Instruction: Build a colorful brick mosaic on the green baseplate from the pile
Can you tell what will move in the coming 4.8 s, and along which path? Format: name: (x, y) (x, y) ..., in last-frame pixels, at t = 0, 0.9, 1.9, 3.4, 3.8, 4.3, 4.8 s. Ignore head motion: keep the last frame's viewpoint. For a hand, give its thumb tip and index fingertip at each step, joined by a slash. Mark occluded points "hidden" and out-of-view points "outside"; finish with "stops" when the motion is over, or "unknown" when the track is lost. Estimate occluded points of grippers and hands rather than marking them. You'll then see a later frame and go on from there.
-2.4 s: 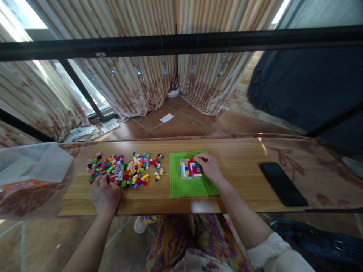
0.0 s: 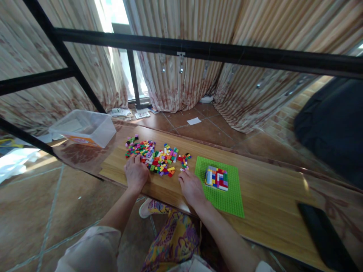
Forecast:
small yellow brick: hidden hidden hidden hidden (202, 182) (226, 177) (218, 170)
right hand: (180, 177)/(177, 181) (231, 171)/(228, 171) (226, 170)/(223, 171) (183, 175)/(178, 172) (203, 184)/(198, 180) (226, 179)/(223, 175) (221, 172)/(217, 170)

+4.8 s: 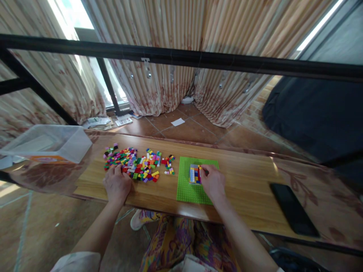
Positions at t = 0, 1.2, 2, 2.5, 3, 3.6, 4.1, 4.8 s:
yellow brick: hidden hidden hidden hidden hidden hidden (199, 177) (202, 167)
right hand: (203, 169)/(200, 168) (207, 178)/(198, 168) (180, 183)/(174, 180) (159, 177)/(154, 176) (158, 175)/(154, 174) (166, 178)/(158, 176) (203, 178)/(198, 179) (203, 167)/(200, 169)

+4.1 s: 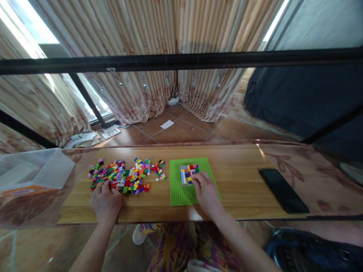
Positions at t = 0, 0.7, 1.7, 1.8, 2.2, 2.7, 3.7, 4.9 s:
yellow brick: (190, 178) (192, 167) (191, 166) (191, 165) (191, 165) (192, 165) hidden (191, 167)
right hand: (194, 179)/(190, 180) (193, 167)/(191, 170) (192, 165)/(189, 165) (191, 165)/(189, 165) (191, 165)/(189, 166) (194, 164)/(191, 165) (165, 182)/(160, 182) (198, 174)/(195, 174)

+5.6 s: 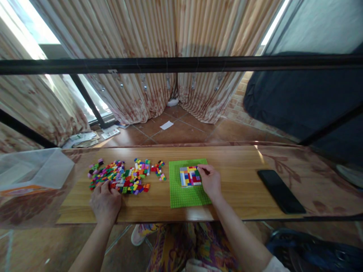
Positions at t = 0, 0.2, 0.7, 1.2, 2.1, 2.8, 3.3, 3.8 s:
right hand: (200, 168)/(197, 168) (198, 169)/(196, 170) (198, 169)/(196, 169) (200, 168)/(198, 166) (195, 165)/(193, 166) (182, 181)/(177, 179) (161, 185)/(157, 180) (143, 194)/(144, 189)

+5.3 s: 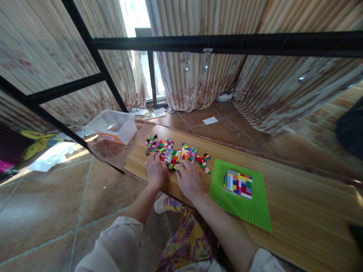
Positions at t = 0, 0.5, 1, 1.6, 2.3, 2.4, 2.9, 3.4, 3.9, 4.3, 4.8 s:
lime green brick: hidden hidden hidden (233, 180) (242, 179) stops
right hand: (178, 171)/(174, 168) (170, 168)/(169, 169) (174, 170)/(174, 173) (232, 181)/(229, 177) (243, 180)/(239, 179) (243, 180)/(239, 179) (243, 181)/(238, 180) (246, 184)/(236, 178) (246, 185)/(238, 180) (258, 191)/(251, 181) (202, 195)/(194, 191)

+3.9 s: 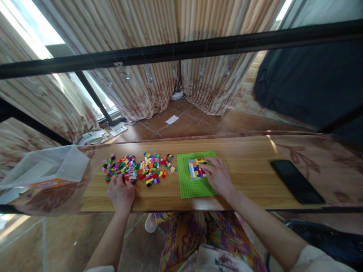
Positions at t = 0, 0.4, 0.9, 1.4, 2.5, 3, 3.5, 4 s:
dark purple brick: hidden hidden hidden hidden (160, 181) (159, 181) (171, 185) (192, 190)
right hand: (205, 169)/(199, 168) (210, 171)/(204, 166) (172, 197)/(164, 197) (159, 184)/(156, 184) (162, 185)/(161, 183) (160, 181)/(159, 182) (171, 186)/(170, 186) (192, 191)/(191, 191)

